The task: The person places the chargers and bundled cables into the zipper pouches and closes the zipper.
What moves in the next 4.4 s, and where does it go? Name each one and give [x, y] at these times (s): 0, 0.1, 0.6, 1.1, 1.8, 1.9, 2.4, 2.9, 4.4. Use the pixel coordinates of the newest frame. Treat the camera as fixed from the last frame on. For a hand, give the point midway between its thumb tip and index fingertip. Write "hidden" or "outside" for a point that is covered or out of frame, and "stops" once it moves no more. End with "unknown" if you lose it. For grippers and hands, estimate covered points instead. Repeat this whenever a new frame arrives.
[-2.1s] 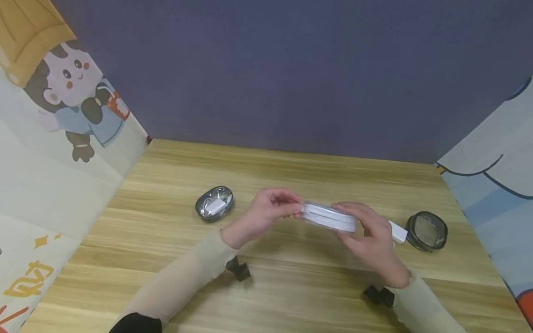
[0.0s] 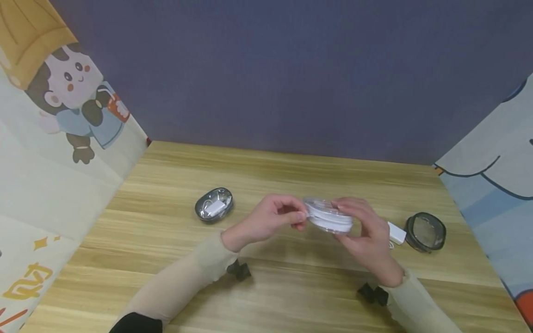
left hand: [309, 219] [307, 218] [305, 217] [304, 220] [313, 224] [313, 224] [304, 217] [299, 215] [309, 224]
right hand: [338, 219] [339, 220] [341, 227] [338, 235] [330, 224] [331, 224] [342, 221] [343, 227] [331, 221]

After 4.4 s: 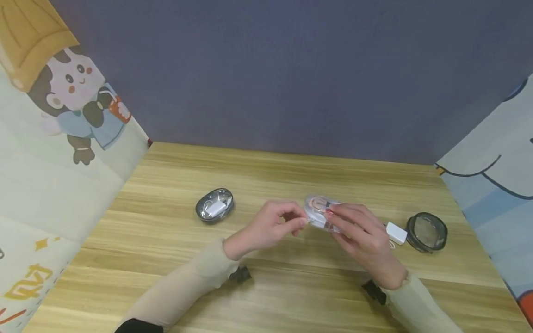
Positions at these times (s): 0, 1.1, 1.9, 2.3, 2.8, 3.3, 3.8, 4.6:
left hand: [310, 226] [284, 219] [258, 220] [255, 221] [253, 222] [255, 222] [258, 224] [263, 223]
right hand: [333, 223] [338, 215] [340, 209] [341, 206] [341, 207] [350, 204] [389, 199] [427, 219]

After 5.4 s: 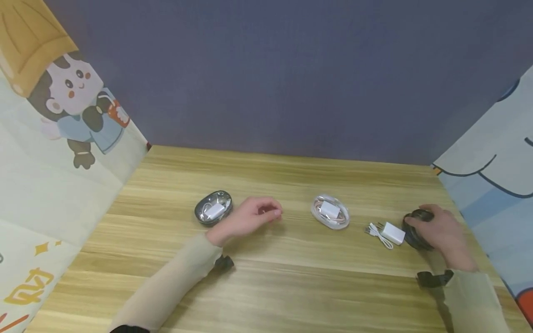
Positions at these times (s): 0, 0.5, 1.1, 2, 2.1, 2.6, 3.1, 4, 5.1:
bundled white cable: [380, 236] [380, 236] [380, 236] [374, 247] [375, 247] [374, 250] [379, 245] [394, 222] [405, 223]
left hand: [284, 215] [325, 218] [369, 232] [371, 238] [371, 239] [367, 243] [371, 247] [396, 230] [412, 227]

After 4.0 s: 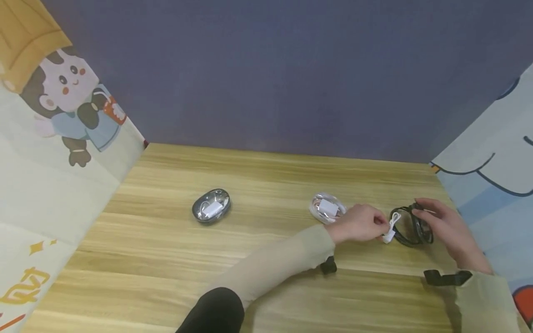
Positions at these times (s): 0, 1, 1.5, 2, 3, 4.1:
bundled white cable: [393, 221] [403, 222] [405, 225] stops
left hand: [395, 229] [410, 226] unknown
right hand: [421, 204] [424, 203] [422, 204] [420, 202] [405, 212] [415, 209]

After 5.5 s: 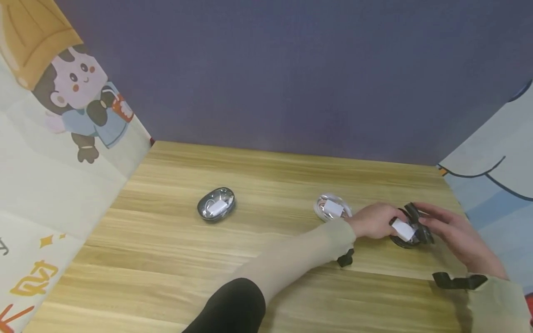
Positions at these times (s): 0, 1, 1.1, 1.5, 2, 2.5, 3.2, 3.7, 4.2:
black zipper pouch with clear lid: [413, 227] [405, 226] [405, 227] [404, 228] [402, 227] [404, 226] [403, 220] [392, 212] [374, 221]
white charger plug: [403, 229] [404, 226] [404, 226] [400, 227] [400, 225] [402, 227] [400, 221] [388, 217] hidden
left hand: [408, 230] [393, 202] [390, 201] [374, 198] [352, 205] [326, 207] [316, 205] [317, 214] [317, 219]
right hand: [422, 211] [415, 213] [413, 216] [406, 219] [403, 219] [407, 219] [411, 215] [395, 211] [378, 225]

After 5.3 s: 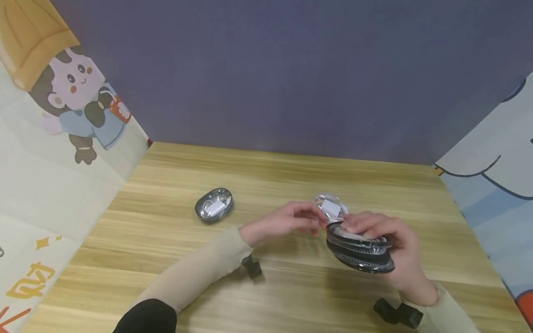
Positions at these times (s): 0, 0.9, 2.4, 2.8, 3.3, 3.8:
black zipper pouch with clear lid: [360, 248] [374, 225] [365, 208] [355, 213] [344, 218] [340, 219]
white charger plug: hidden [360, 220] [355, 204] [343, 207] [333, 216] [332, 215]
left hand: [326, 224] [336, 227] [339, 215] [329, 215] [322, 214] [313, 206]
right hand: [366, 246] [390, 217] [379, 202] [367, 207] [351, 227] [348, 226]

